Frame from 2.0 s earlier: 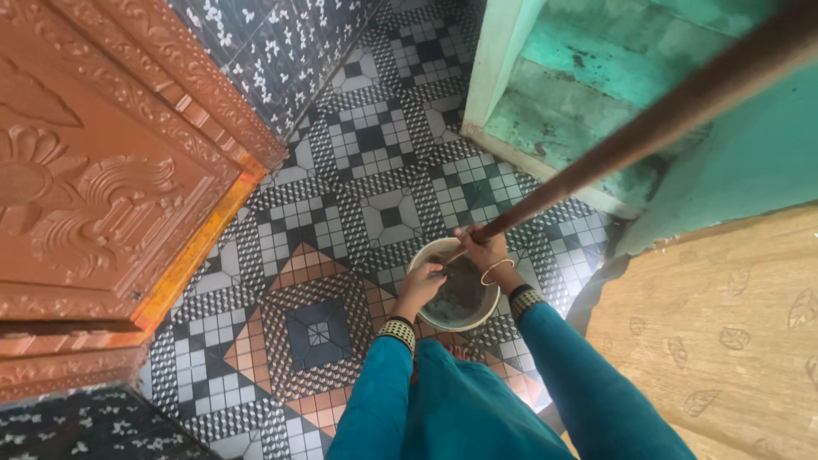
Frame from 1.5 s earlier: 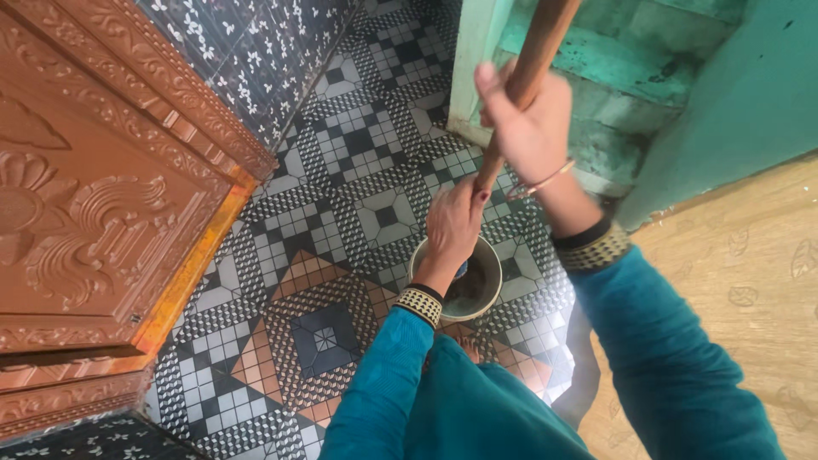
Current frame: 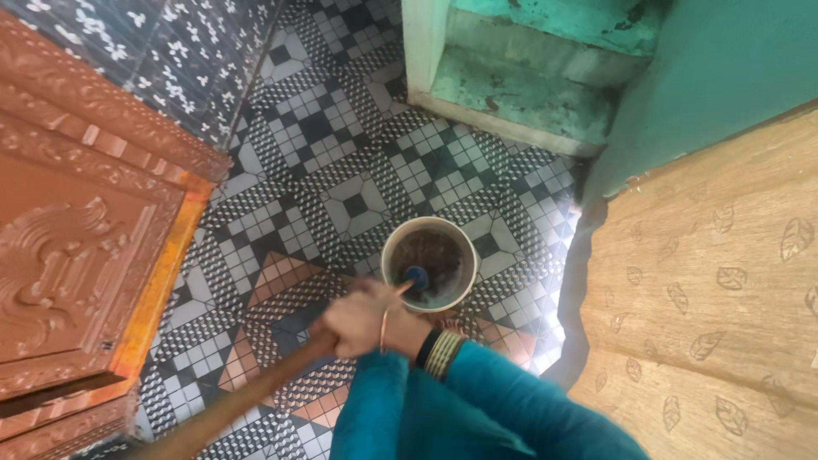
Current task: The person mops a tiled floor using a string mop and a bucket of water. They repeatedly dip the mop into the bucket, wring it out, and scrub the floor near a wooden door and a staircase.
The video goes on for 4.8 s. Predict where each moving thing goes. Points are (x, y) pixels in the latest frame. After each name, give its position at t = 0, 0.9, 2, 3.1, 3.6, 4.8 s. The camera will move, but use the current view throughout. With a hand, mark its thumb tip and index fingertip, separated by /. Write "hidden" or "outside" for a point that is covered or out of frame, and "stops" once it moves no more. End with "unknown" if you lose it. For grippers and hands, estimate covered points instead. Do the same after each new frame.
string mop with wooden handle: (320, 345) (409, 343) (424, 300) (448, 322) (463, 327) (449, 358)
left hand: (427, 283)/(421, 280) (372, 406)/(379, 406) (391, 249)/(448, 265) (431, 278)/(448, 287) (460, 282)/(459, 291) (418, 313)/(431, 308)
right hand: (343, 347)/(334, 333) (405, 335)/(403, 326) (420, 326)/(417, 317) (433, 263)/(416, 267) (423, 273)/(434, 266) (428, 277)/(417, 286)

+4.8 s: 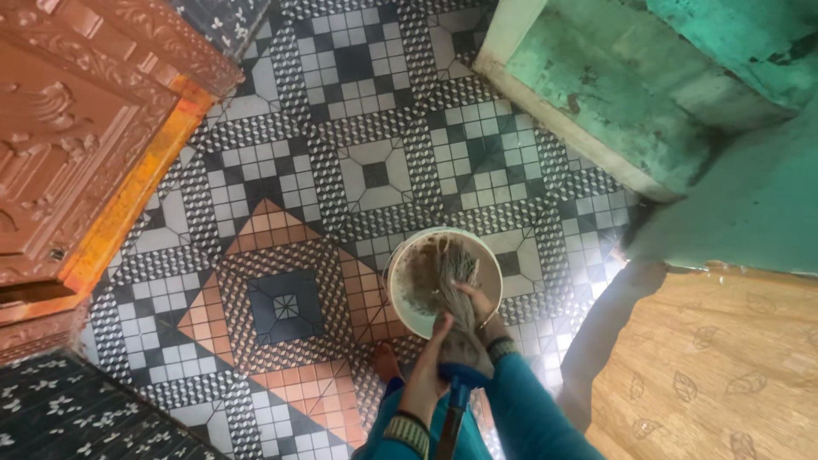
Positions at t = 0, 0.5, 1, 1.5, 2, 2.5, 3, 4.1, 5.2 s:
string mop with wooden handle: (463, 373) (494, 366) (490, 371) (478, 381) (468, 381) (484, 387) (509, 392) (450, 226) (175, 215)
left hand: (445, 324)/(456, 317) (506, 324)/(499, 316) (462, 305)/(479, 307) (453, 337)/(467, 324) (455, 351)/(494, 362) (488, 348)/(486, 345) (504, 326)/(486, 331) (510, 143)/(488, 166) outside
right hand: (455, 277)/(441, 283) (461, 289)/(473, 278) (458, 284)/(464, 278) (495, 297)/(475, 296) (474, 283)/(452, 280) (451, 293)/(461, 283) (462, 285)/(468, 276) (448, 289)/(406, 287) (213, 289)/(247, 301)

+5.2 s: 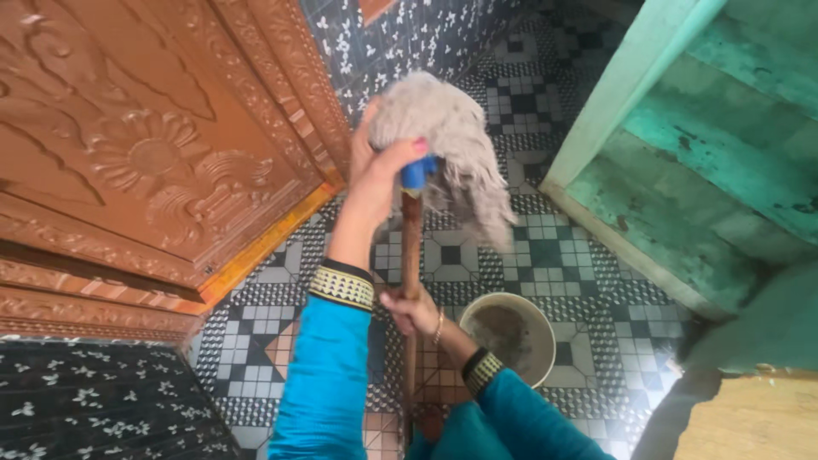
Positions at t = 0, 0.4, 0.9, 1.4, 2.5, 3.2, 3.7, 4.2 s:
string mop with wooden handle: (412, 230) (400, 214) (392, 197) (418, 199) (432, 217) (372, 193) (374, 221) (344, 220)
left hand: (417, 138)/(396, 88) (410, 131)/(403, 83) (373, 169)/(360, 114) (382, 187)/(375, 120) (352, 206)/(332, 170) (259, 173)/(278, 199) (351, 224)/(347, 223) (354, 276)/(339, 276)
right hand: (383, 293)/(401, 309) (370, 288)/(376, 293) (374, 262)/(377, 242) (413, 235)/(423, 229) (552, 194)/(552, 197) (461, 172)/(452, 188) (360, 250)/(363, 224) (354, 247)/(355, 242)

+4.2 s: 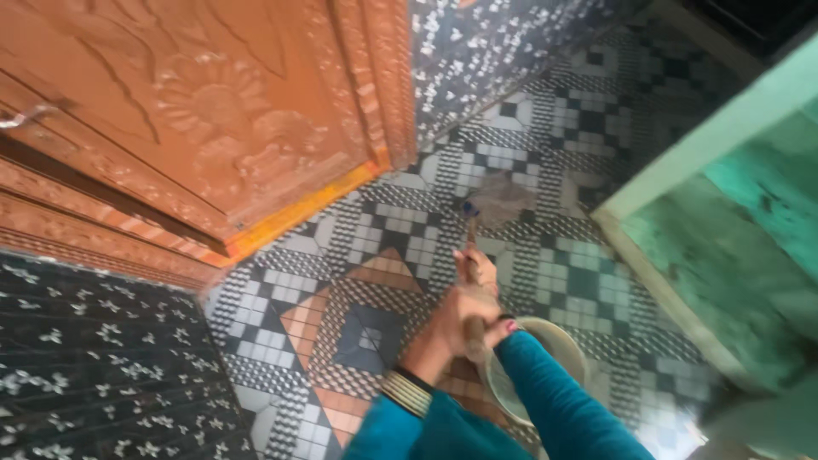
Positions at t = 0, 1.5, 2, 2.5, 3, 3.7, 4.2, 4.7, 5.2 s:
string mop with wooden handle: (472, 245) (458, 208) (446, 214) (326, 276) (366, 255) (396, 269) (219, 410) (243, 417) (412, 306)
left hand: (509, 328)/(490, 324) (484, 285)/(469, 279) (452, 271)/(435, 274) (410, 315)/(396, 325) (461, 305)/(441, 311) (400, 350)/(383, 355) outside outside (392, 352)/(381, 347)
right hand: (461, 266)/(461, 259) (451, 237)/(457, 234) (428, 239)/(433, 236) (348, 305)/(342, 297) (383, 272)/(384, 278) (405, 259)/(404, 264) (254, 412)/(256, 405) (268, 405)/(275, 396) (421, 297)/(424, 288)

